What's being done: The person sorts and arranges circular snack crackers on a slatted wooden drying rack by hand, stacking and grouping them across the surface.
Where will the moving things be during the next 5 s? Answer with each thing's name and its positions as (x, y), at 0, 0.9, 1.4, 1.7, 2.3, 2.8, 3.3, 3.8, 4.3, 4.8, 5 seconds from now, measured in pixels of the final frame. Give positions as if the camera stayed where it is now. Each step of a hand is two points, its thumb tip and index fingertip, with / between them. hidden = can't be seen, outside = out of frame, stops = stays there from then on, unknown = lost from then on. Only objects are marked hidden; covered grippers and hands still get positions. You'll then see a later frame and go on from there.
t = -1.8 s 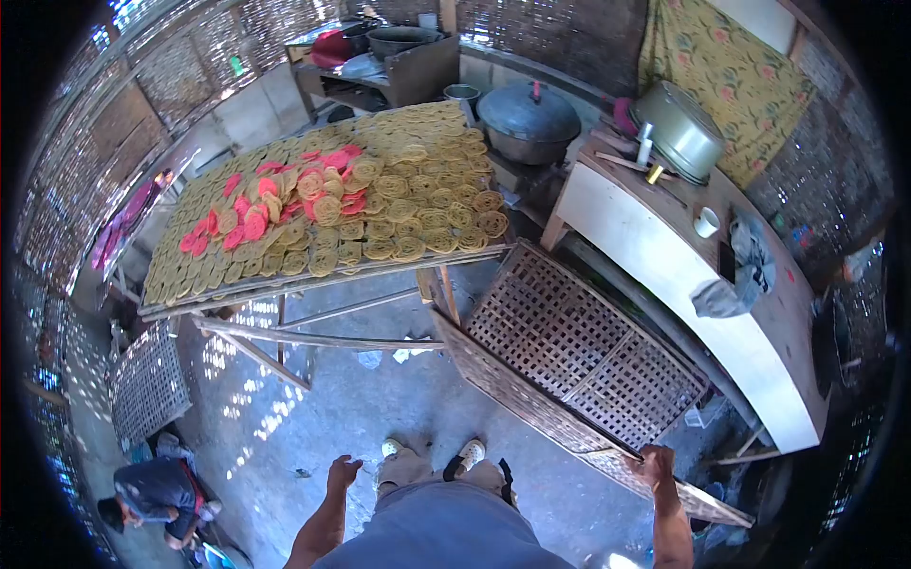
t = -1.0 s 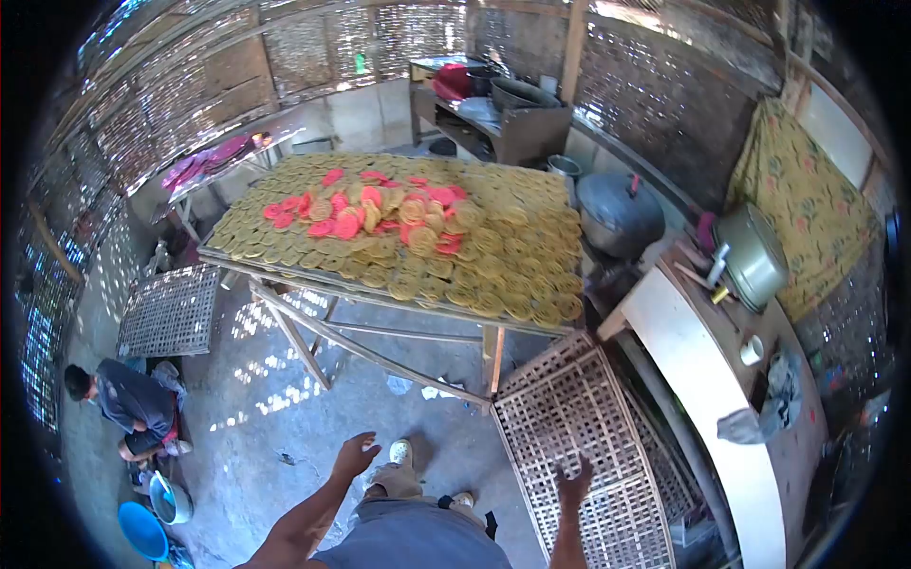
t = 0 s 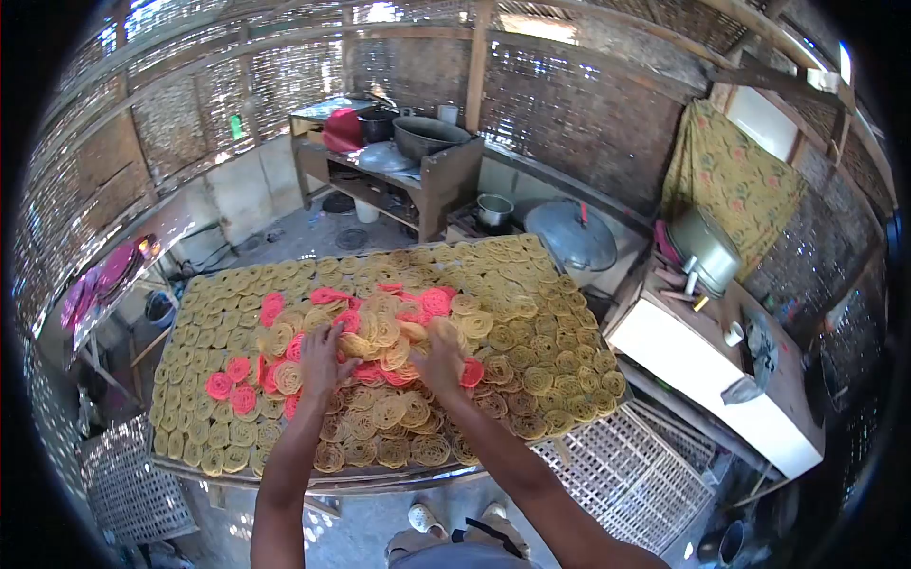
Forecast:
bunch of yellow spiral crackers: (569, 350) (569, 350) (569, 350) (577, 353) (569, 343) (549, 306) (466, 325) (482, 327) (489, 318) (464, 329) (457, 316)
left hand: (360, 365)/(340, 325) (567, 400)/(556, 352) (583, 401)/(577, 354) (579, 378)/(574, 338) (561, 330)/(561, 318) (503, 308)/(498, 309) (443, 315)/(442, 316) (467, 322)/(467, 314) (464, 322)/(468, 316) (438, 303)/(435, 294) (436, 299)/(414, 279)
right hand: (406, 356)/(428, 331) (598, 363)/(613, 360) (595, 366)/(609, 350) (591, 360)/(606, 350) (588, 335)/(596, 341) (587, 328)/(601, 321) (500, 335)/(505, 330) (507, 312)/(510, 322) (516, 291)/(505, 294) (479, 340)/(500, 313) (481, 329)/(495, 319)

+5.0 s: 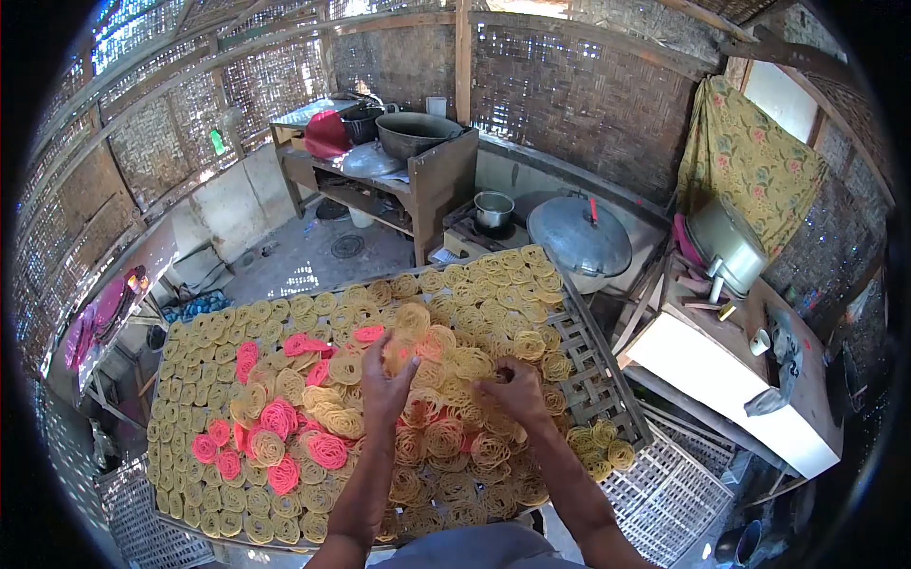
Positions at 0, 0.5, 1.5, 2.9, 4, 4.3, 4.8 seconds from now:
bunch of yellow spiral crackers: (448, 363) (445, 364) (457, 381) (460, 385) (449, 375) (450, 376) (463, 383)
left hand: (416, 359)/(389, 333) (434, 360)/(426, 346) (429, 358)/(437, 352) (444, 366)/(446, 364) (438, 357)/(441, 353) (433, 357)/(439, 354) (438, 359)/(451, 354)
right hand: (475, 385)/(493, 369) (479, 386)/(478, 376) (495, 352)/(482, 354) (474, 399)/(474, 393) (482, 383)/(498, 367) (454, 404)/(466, 395) (476, 404)/(474, 404)

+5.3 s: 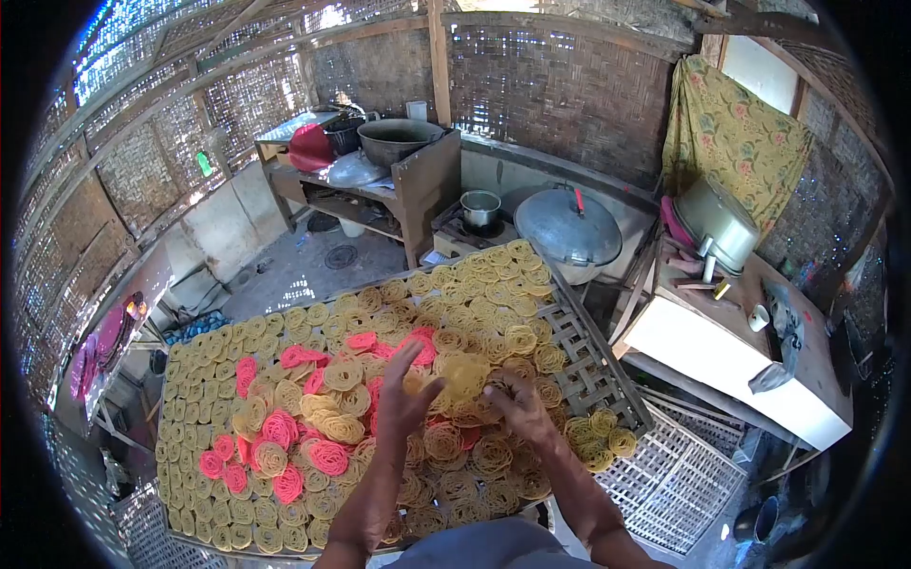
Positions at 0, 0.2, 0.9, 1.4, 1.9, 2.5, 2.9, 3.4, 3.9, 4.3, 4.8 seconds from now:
bunch of yellow spiral crackers: (601, 438) (601, 438) (601, 438) (582, 436) (535, 430) (509, 426) (478, 415) (458, 373) (477, 367) hidden hidden
left hand: (440, 377)/(422, 349) (459, 388)/(457, 374) (504, 445)/(491, 389) (559, 488)/(571, 442) (529, 451)/(533, 422) (501, 427)/(501, 403) (439, 412)/(421, 377) (461, 449)/(429, 390) (437, 413)/(405, 372) (454, 532)/(440, 473) (445, 499)/(437, 464)
right hand: (486, 391)/(484, 385) (480, 394)/(477, 387) (541, 407)/(563, 377) (573, 442)/(604, 413) (543, 404)/(565, 381) (514, 428)/(523, 407) (486, 411)/(509, 387) (451, 413)/(466, 383) (481, 378)/(496, 355) (493, 524)/(484, 465) (493, 508)/(483, 456)

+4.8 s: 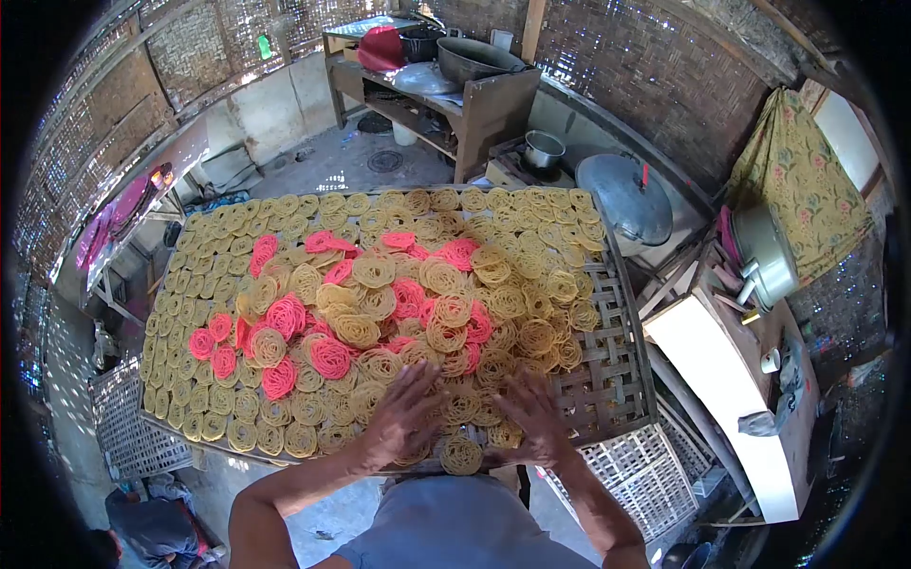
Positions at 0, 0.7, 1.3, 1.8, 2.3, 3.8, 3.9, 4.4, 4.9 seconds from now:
bunch of yellow and pink spiral crackers: (491, 353) (491, 353) (504, 359) (500, 307) (503, 303) (430, 303) (437, 292) (472, 293) hidden
left hand: (445, 433)/(448, 393) (455, 475)/(477, 451) (448, 376)/(430, 325) (484, 378)/(482, 323) (450, 319)/(444, 279) (424, 323)/(411, 286) (452, 336)/(447, 302) (502, 338)/(487, 279) (494, 330)/(485, 266)
right hand: (489, 455)/(497, 396) (483, 426)/(508, 374) (536, 362)/(574, 331) (488, 342)/(516, 327) (539, 312)/(555, 288) (427, 356)/(453, 304) (444, 349)/(465, 311) (537, 276)/(569, 260) (503, 294)/(531, 279)

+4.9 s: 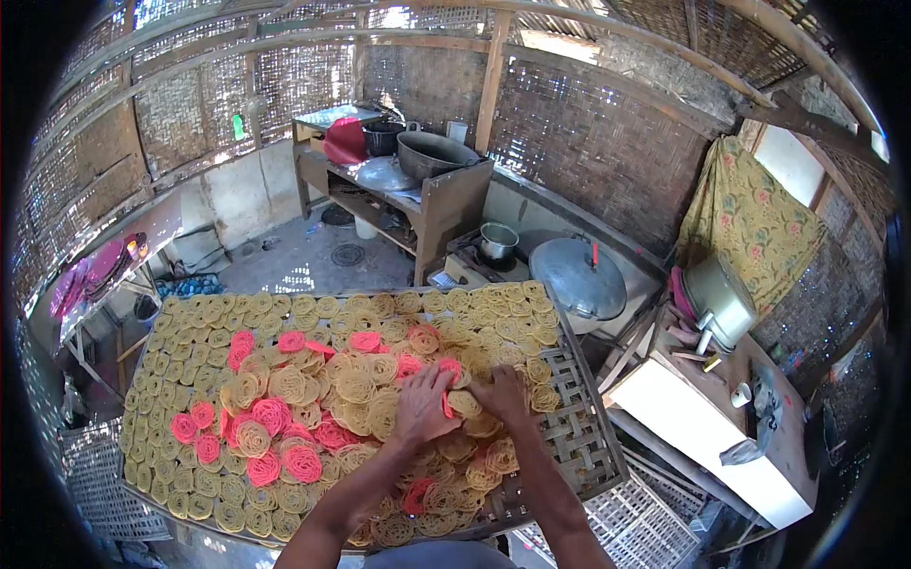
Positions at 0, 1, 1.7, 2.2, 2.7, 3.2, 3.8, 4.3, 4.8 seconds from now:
bunch of yellow spiral crackers: (518, 302) (518, 302) (508, 302) (512, 302) (496, 302) (497, 297) (480, 302) (497, 291) (474, 378)
left hand: (462, 420)/(449, 365) (464, 423)/(458, 371) (464, 417)/(459, 372) (465, 418)/(458, 372) (464, 418)/(458, 373) (463, 417)/(458, 372) (462, 418)/(457, 371) (464, 420)/(457, 371) (445, 383)/(443, 378)
right hand: (467, 387)/(492, 371) (490, 297)/(512, 280) (508, 297)/(529, 284) (500, 326)/(515, 323) (490, 313)/(509, 297) (492, 328)/(509, 316) (473, 306)/(486, 290) (499, 288)/(505, 274) (482, 371)/(485, 372)

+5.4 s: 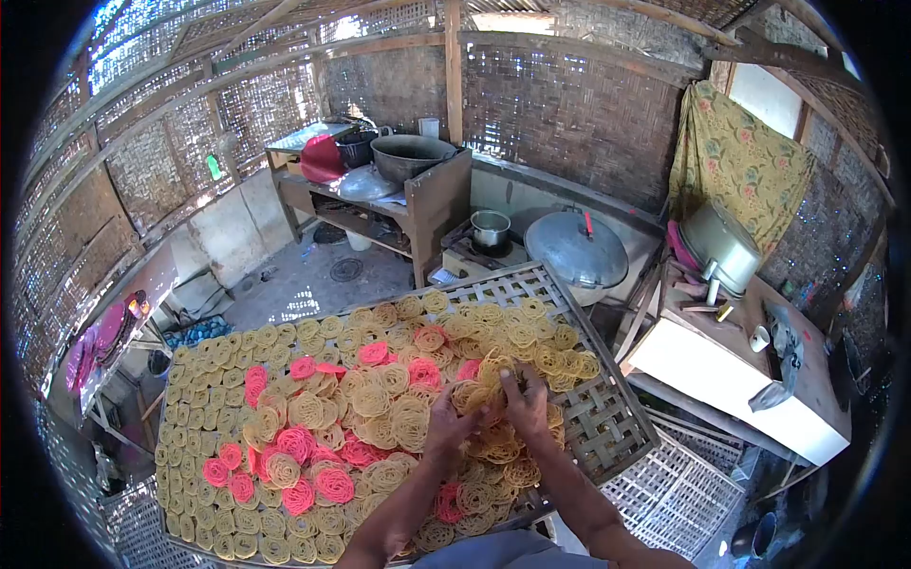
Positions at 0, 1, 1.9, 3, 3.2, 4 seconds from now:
bunch of yellow spiral crackers: (520, 327) (520, 327) (520, 327) (501, 328) (496, 329) (458, 366)
left hand: (484, 402)/(473, 386) (472, 400)/(462, 386) (496, 404)/(475, 376) (492, 400)/(467, 371) (486, 392)/(454, 366) (455, 382)/(455, 375)
right hand: (506, 372)/(506, 372) (501, 388)/(499, 380) (524, 333)/(549, 307) (512, 325)/(529, 295) (514, 330)/(518, 312) (485, 363)/(486, 360)

